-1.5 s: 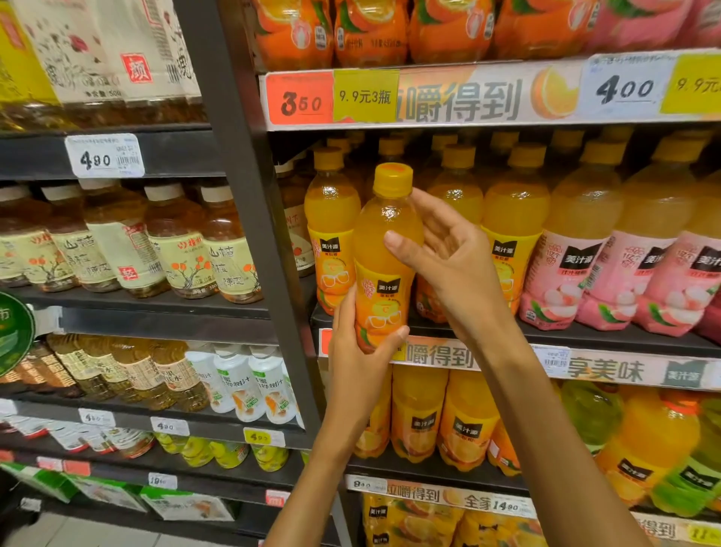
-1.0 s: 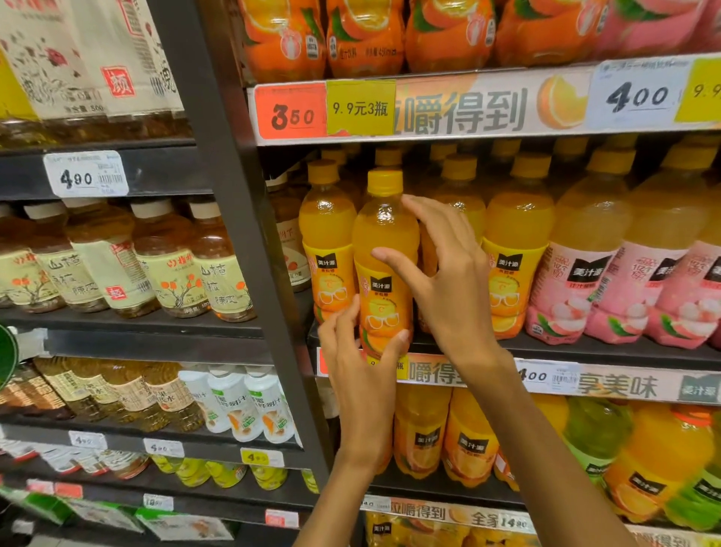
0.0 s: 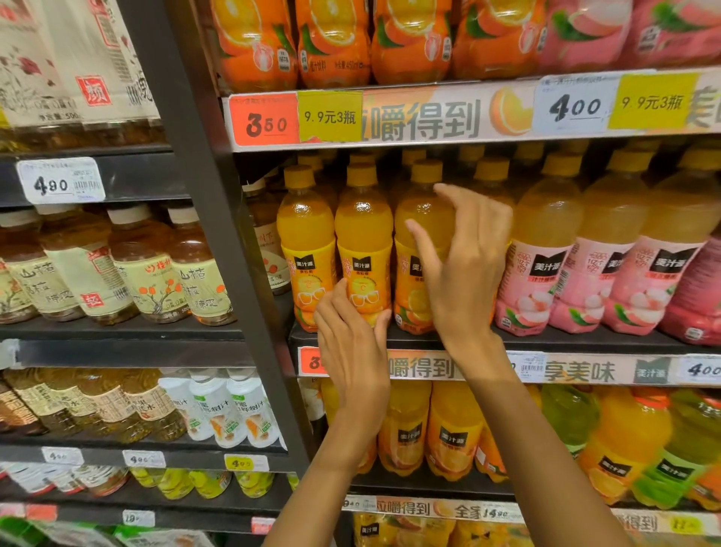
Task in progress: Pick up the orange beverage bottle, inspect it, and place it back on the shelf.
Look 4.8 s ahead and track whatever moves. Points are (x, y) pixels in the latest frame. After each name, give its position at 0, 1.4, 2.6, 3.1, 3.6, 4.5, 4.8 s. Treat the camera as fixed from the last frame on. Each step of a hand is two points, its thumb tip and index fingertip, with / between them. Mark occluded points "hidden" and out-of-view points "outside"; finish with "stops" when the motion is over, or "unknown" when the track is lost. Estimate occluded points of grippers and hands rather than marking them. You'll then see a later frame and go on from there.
orange juice bottle: (422, 248) (505, 362) (534, 396) (487, 385) (445, 374) (473, 332) (479, 348)
left hand: (391, 303)/(343, 279) (473, 387)/(494, 404) (490, 393)/(527, 383) unknown
right hand: (410, 213)/(444, 189) (527, 248)/(468, 251) (511, 256)/(471, 259) unknown

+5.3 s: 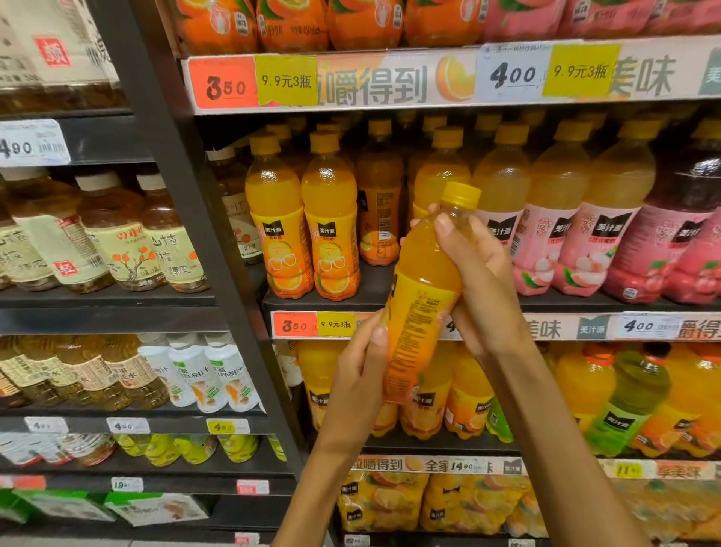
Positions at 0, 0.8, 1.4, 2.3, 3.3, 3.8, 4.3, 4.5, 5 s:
orange juice bottle: (426, 293) (410, 308) (410, 297) (392, 235) (385, 214) stops
orange juice bottle: (439, 180) (439, 180) (439, 180) (439, 180) (439, 180) (439, 180) (444, 209) (446, 215) (461, 277)
left hand: (389, 325)/(408, 305) (384, 317)/(424, 316) (406, 316)/(429, 322) (412, 301)/(372, 253) (403, 274)/(362, 249) (411, 273)/(367, 246) (413, 290)/(400, 260) (433, 295)/(410, 254) (465, 343)/(460, 305)
right hand: (434, 216)/(421, 207) (432, 219)/(401, 220) (418, 210)/(398, 210) (372, 214)/(394, 168) (376, 211)/(409, 170) (432, 174)/(474, 162) (421, 206)/(467, 162) (419, 219)/(456, 168) (505, 188)/(467, 188)

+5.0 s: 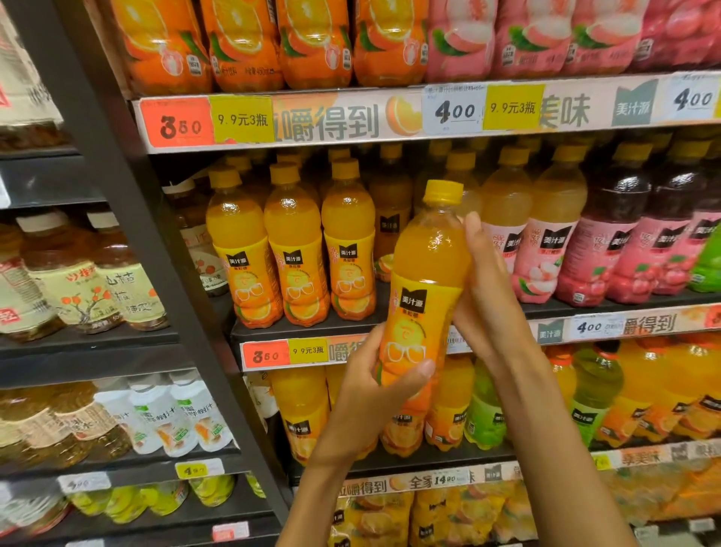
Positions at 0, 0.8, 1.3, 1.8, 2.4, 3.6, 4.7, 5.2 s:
orange juice bottle: (422, 302) (410, 382) (444, 386) (444, 392) (435, 334) (453, 325) (446, 313) (448, 312)
left hand: (433, 362)/(427, 324) (384, 371)/(442, 405) (420, 376)/(467, 395) (433, 383)/(454, 363) (471, 405)/(446, 355) (425, 356)/(444, 345) (468, 372)/(423, 321) (450, 379)/(421, 321)
right hand: (457, 214)/(424, 213) (431, 266)/(385, 271) (443, 279)/(416, 294) (419, 295)/(402, 316) (426, 269)/(414, 245) (484, 238)/(450, 234) (460, 255)/(445, 222) (468, 287)/(437, 243)

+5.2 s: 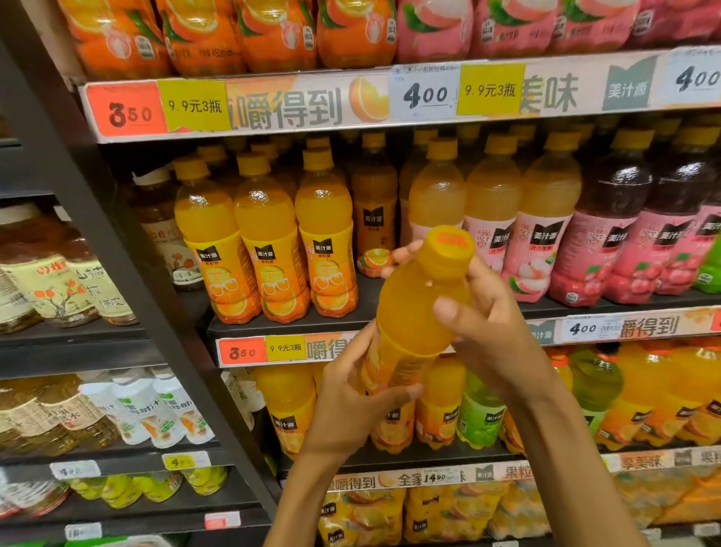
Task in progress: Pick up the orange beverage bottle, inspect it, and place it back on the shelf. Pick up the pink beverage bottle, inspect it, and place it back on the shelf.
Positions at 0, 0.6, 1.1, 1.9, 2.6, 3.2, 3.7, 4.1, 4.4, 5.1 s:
orange juice bottle: (415, 314) (393, 261) (390, 245) (382, 230) stops
pink-label peach drink bottle: (436, 201) (436, 201) (436, 201) (436, 201) (444, 223) (515, 259) (528, 307) (479, 326) (479, 336) (492, 334)
left hand: (422, 383)/(397, 320) (416, 336)/(372, 285) (399, 312)/(364, 280) (398, 293)/(357, 274) (415, 302)/(381, 266) (506, 338)/(460, 278) (505, 365)/(490, 321) (429, 337)/(486, 350) (441, 343)/(475, 347) (464, 355)/(495, 350)
right hand: (423, 290)/(403, 239) (376, 231)/(398, 185) (362, 227)/(406, 183) (384, 230)/(402, 187) (418, 214)/(467, 168) (491, 222)/(506, 179) (514, 223)/(492, 218) (501, 216)/(446, 226) (481, 226)/(438, 241) (484, 211)/(442, 228)

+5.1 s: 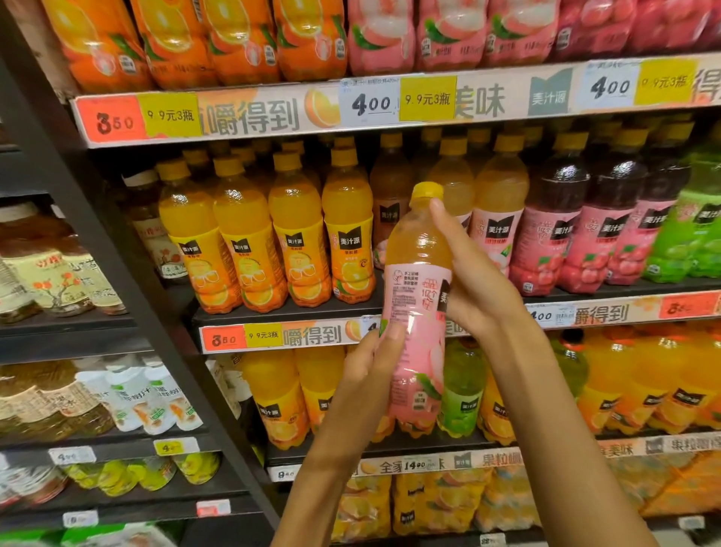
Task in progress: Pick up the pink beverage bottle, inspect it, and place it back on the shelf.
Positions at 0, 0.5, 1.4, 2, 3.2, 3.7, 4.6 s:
pink-label peach drink bottle: (418, 307) (409, 325) (413, 285) (416, 304) (399, 295) (421, 258) (400, 227)
left hand: (403, 329)/(433, 326) (392, 309)/(448, 328) (435, 374)/(416, 311) (429, 395)/(423, 340) (376, 308)/(419, 326) (432, 329)/(414, 285) (419, 283)/(384, 261)
right hand: (424, 204)/(395, 221) (402, 238)/(381, 256) (395, 266)/(400, 217) (412, 280)/(384, 228) (427, 219)/(405, 218) (421, 213)/(421, 192) (401, 231)/(426, 181)

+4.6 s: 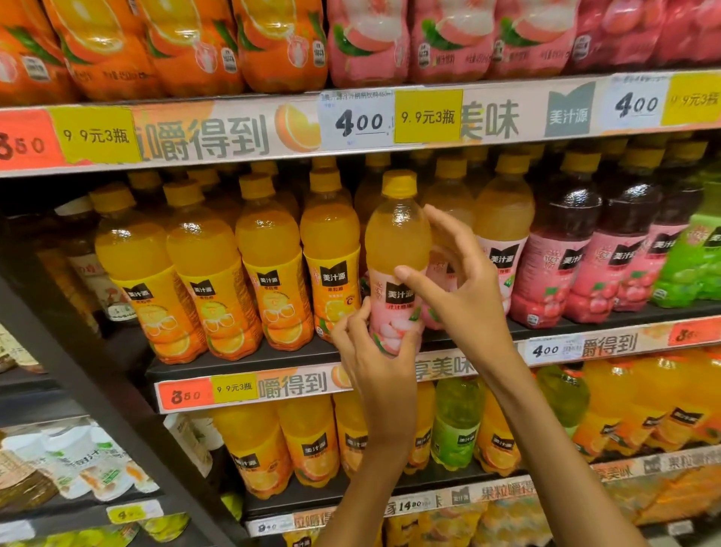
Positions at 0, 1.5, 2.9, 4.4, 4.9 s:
pink-label peach drink bottle: (397, 265) (389, 249) stops
pink-label peach drink bottle: (448, 231) (448, 244) (454, 364) (587, 371) (565, 382)
left hand: (416, 322)/(376, 297) (402, 331)/(385, 292) (468, 404)/(457, 377) (593, 381)/(595, 377) unknown
right hand: (396, 268)/(423, 208) (429, 238)/(478, 200) (465, 279)/(438, 277) (565, 251)/(542, 268) unknown

